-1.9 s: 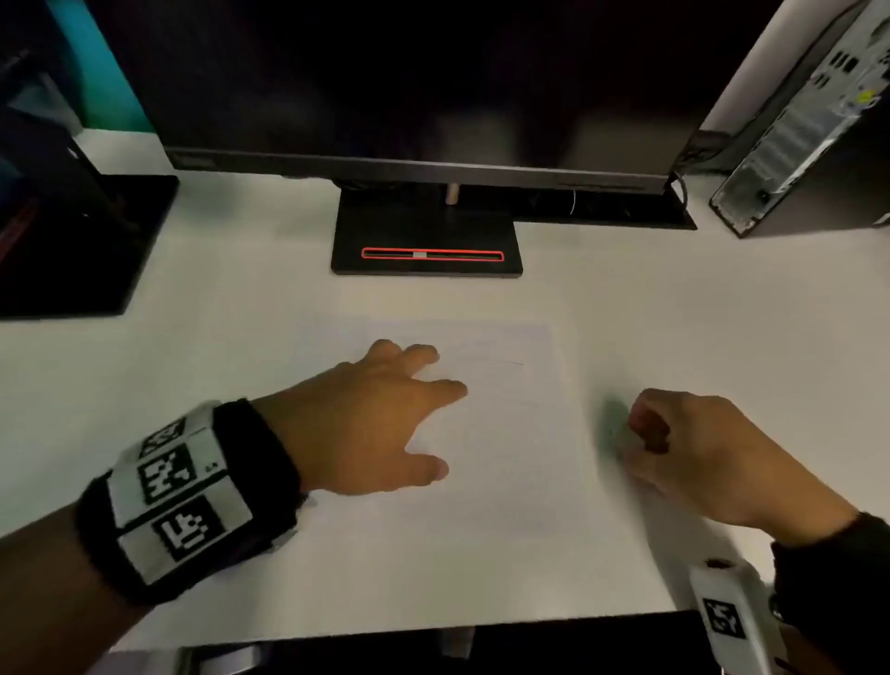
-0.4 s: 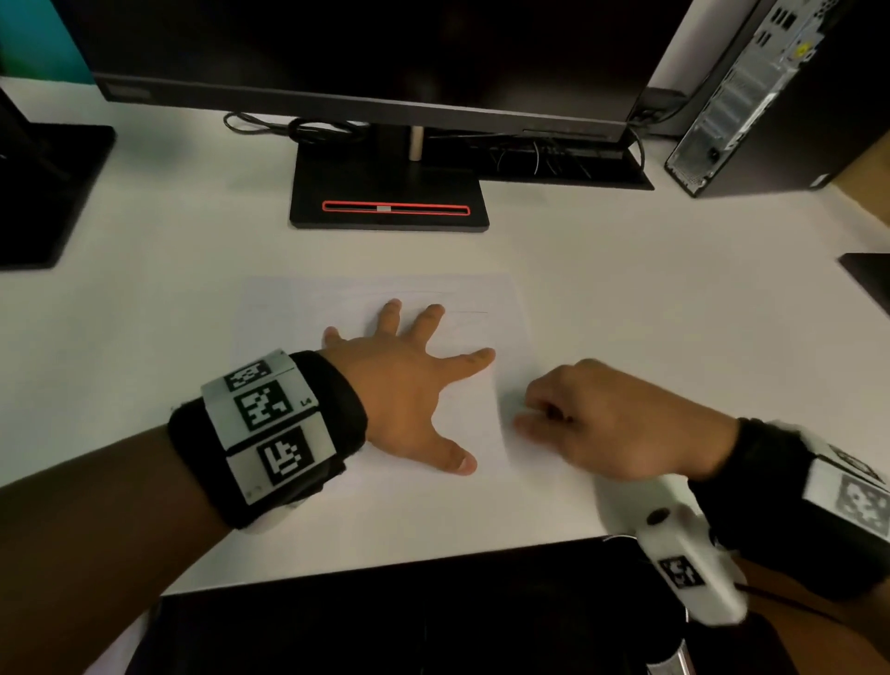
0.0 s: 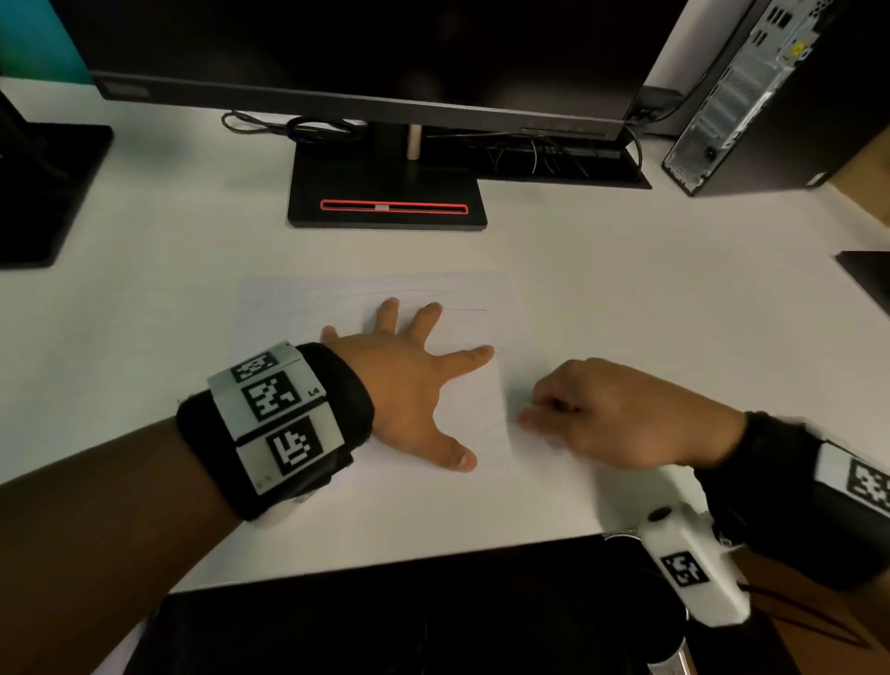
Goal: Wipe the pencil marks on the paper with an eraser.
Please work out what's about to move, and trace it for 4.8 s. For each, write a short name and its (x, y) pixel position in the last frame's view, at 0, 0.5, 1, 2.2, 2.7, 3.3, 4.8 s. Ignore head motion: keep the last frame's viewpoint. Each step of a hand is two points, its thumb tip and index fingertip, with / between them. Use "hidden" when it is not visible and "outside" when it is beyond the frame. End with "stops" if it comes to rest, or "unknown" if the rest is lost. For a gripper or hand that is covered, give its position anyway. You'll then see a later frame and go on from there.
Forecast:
right hand: (523, 406)/(567, 429) (512, 422)/(561, 443) (518, 399)/(562, 422) (517, 374)/(559, 395) (496, 402)/(549, 415) (492, 395)/(540, 411) (494, 363)/(541, 381)

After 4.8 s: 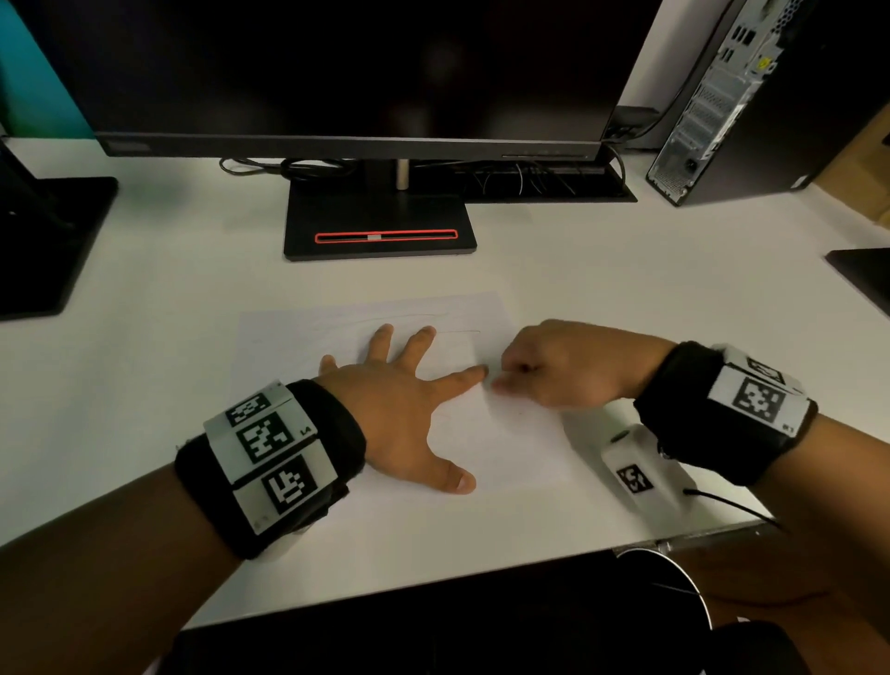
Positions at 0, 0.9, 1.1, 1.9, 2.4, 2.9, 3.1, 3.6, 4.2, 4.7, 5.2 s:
left hand: (472, 492)/(478, 369) (469, 494)/(447, 349) stops
right hand: (488, 383)/(535, 398) (490, 382)/(537, 393) (483, 376)/(530, 386) (492, 350)/(540, 360) (490, 365)/(537, 369) (476, 377)/(525, 380) (483, 352)/(531, 360) (488, 364)/(534, 368) (479, 362)/(526, 367) (467, 359)/(515, 366) (476, 332)/(519, 348)

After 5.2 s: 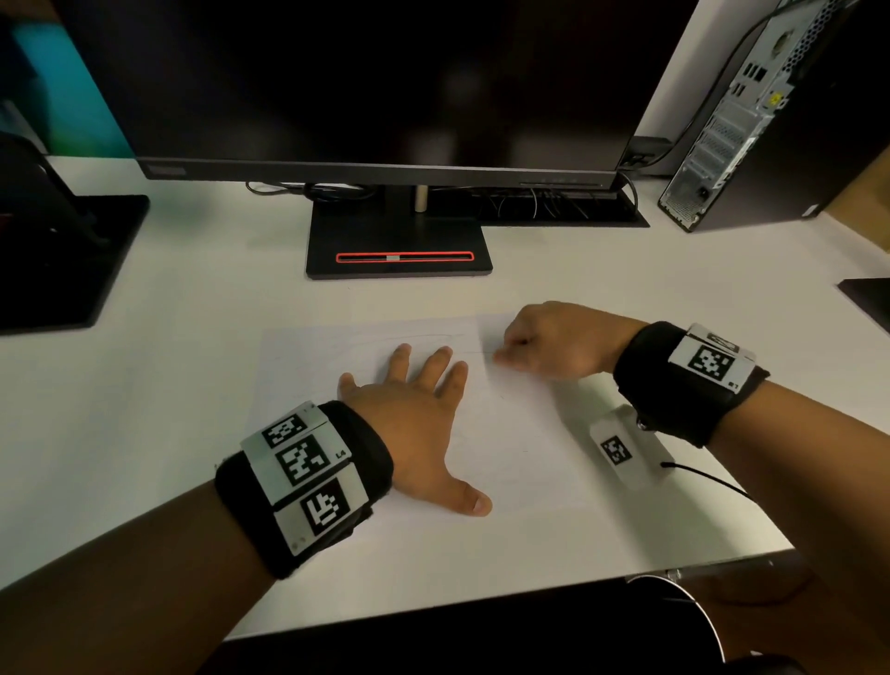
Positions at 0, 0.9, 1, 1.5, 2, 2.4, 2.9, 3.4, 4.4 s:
small white eraser: hidden hidden hidden hidden (489, 362) (477, 354) (490, 330) (476, 352) (475, 329)
white sheet of paper with pencil marks: (399, 418) (399, 418) (399, 418) (397, 431) (388, 445) stops
left hand: (484, 515)/(460, 368) (483, 514)/(458, 368) (483, 515)/(458, 369) (483, 523)/(460, 381) (447, 462)/(435, 370) (445, 462)/(438, 366) (444, 463)/(440, 361) (444, 461)/(440, 361) (444, 462)/(421, 356)
right hand: (492, 354)/(535, 371) (485, 347)/(526, 359) (488, 335)/(527, 352) (493, 360)/(531, 368) (488, 369)/(496, 372) (477, 360)/(499, 364) (491, 335)/(519, 334) (475, 358)/(499, 357) (473, 336)/(501, 335)

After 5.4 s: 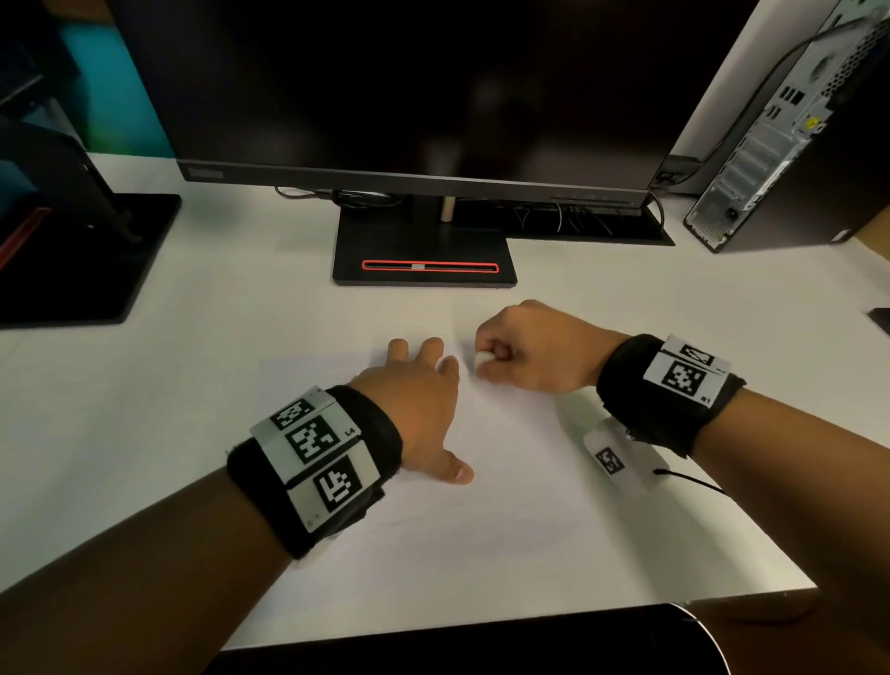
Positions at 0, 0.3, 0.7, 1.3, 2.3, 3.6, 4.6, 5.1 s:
small white eraser: (484, 359) (491, 366) (495, 389) (483, 394) (494, 384) (497, 434) (494, 465) (501, 450)
left hand: (463, 476)/(443, 367) (463, 477)/(444, 366) (463, 478)/(443, 367) (462, 479)/(448, 367) (462, 480)/(446, 370) (463, 523)/(451, 375) stops
right hand: (483, 366)/(505, 369) (488, 372)/(510, 376) (492, 397)/(514, 398) (483, 398)/(505, 401) (492, 388)/(512, 393) (498, 437)/(518, 442) (492, 468)/(514, 469) (499, 454)/(523, 458)

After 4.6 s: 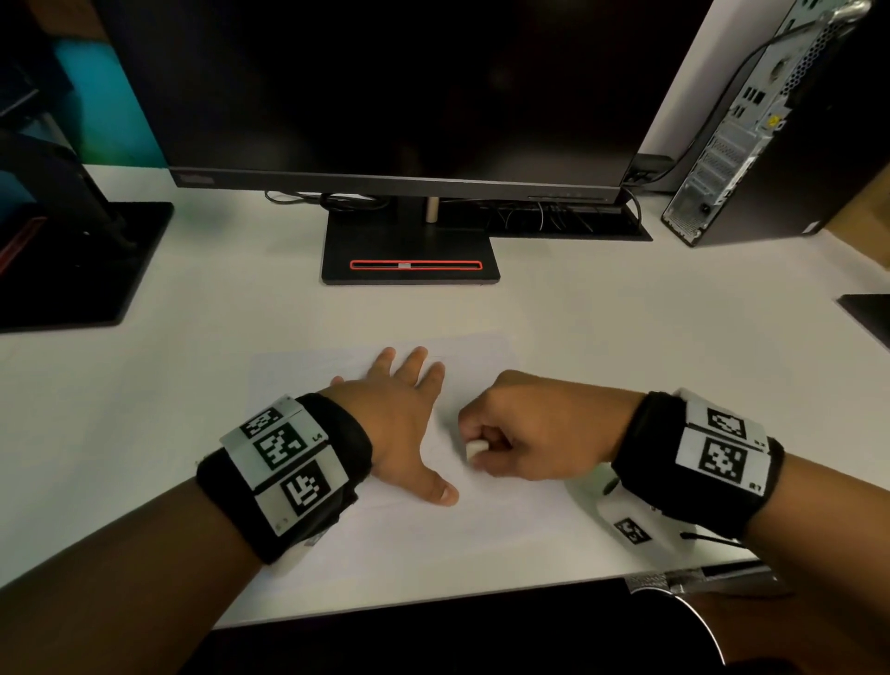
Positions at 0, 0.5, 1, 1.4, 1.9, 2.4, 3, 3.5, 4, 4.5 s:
small white eraser: (477, 448) (483, 434) (497, 438) (499, 461) (497, 470) (515, 458) (520, 460) (497, 484) (491, 483) (488, 461)
left hand: (447, 504)/(438, 368) (449, 504)/(437, 366) (452, 501)/(463, 379) (450, 536)/(464, 394) (447, 539)/(462, 394) stops
right hand: (475, 450)/(496, 451) (482, 437)/(505, 441) (493, 444)/(518, 445) (496, 462)/(521, 463) (494, 473)/(520, 475) (511, 464)/(537, 464) (517, 463)/(542, 464) (492, 489)/(519, 489) (488, 486)/(513, 487) (486, 467)/(511, 470)

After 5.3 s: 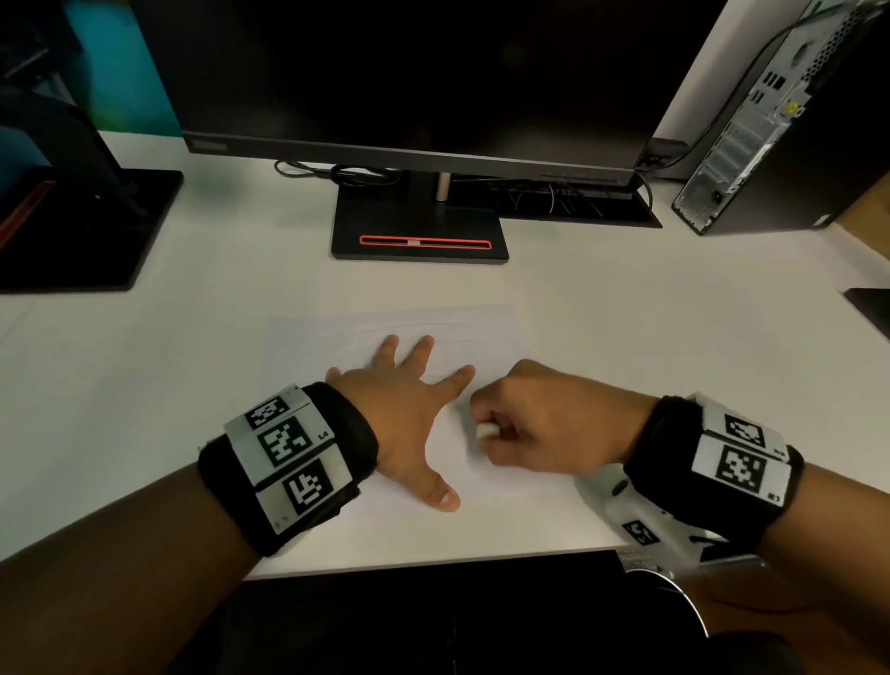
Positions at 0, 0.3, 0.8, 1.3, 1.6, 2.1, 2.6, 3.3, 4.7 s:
small white eraser: (487, 431) (482, 444) (479, 418) (514, 441) (532, 424) (489, 406) (470, 431) (475, 397) (479, 358)
left hand: (450, 510)/(469, 369) (450, 511)/(469, 369) (450, 512)/(467, 368) (447, 512)/(467, 369) (448, 513)/(466, 368) (450, 513)/(444, 355) (450, 511)/(438, 356) stops
right hand: (486, 436)/(510, 438) (480, 448)/(503, 450) (477, 423)/(500, 427) (509, 446)/(533, 446) (526, 429)/(556, 428) (491, 408)/(511, 410) (468, 434)/(489, 433) (474, 400)/(496, 400) (479, 361)/(505, 361)

